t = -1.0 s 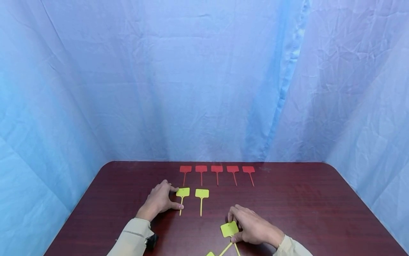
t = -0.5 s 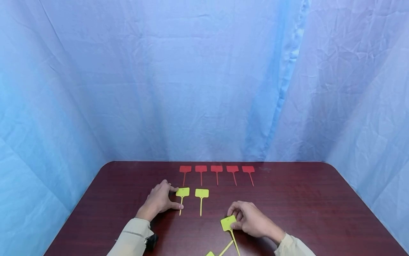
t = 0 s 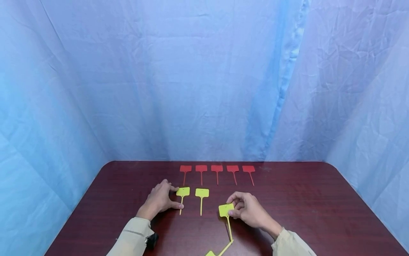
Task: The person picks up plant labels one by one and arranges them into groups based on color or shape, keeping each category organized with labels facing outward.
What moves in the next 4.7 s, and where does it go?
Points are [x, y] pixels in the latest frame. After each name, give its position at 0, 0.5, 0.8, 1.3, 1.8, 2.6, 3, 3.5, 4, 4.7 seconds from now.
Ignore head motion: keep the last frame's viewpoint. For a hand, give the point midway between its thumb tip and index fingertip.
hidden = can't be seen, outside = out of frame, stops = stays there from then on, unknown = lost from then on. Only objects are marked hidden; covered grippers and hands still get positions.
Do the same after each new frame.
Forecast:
yellow T-shaped plant label: [227, 213] [223, 206] [220, 203] [220, 199] [220, 196] stops
right hand: [228, 208] [224, 201] [223, 198] [222, 195] [222, 192] [223, 192] [222, 192] [222, 193] [220, 195] [219, 209]

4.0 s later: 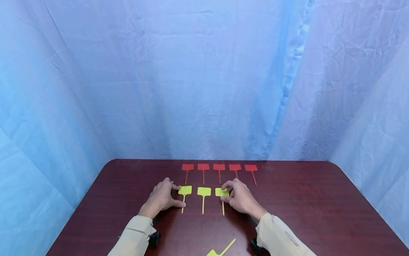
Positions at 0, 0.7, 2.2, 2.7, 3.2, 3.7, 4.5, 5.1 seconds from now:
yellow T-shaped plant label: [213, 253] [213, 253] [213, 253] [214, 252] [220, 232] [236, 208] [242, 196] [240, 194]
right hand: [222, 194] [222, 208] [213, 255] [218, 250] [219, 228] [235, 204] [244, 194] [243, 192]

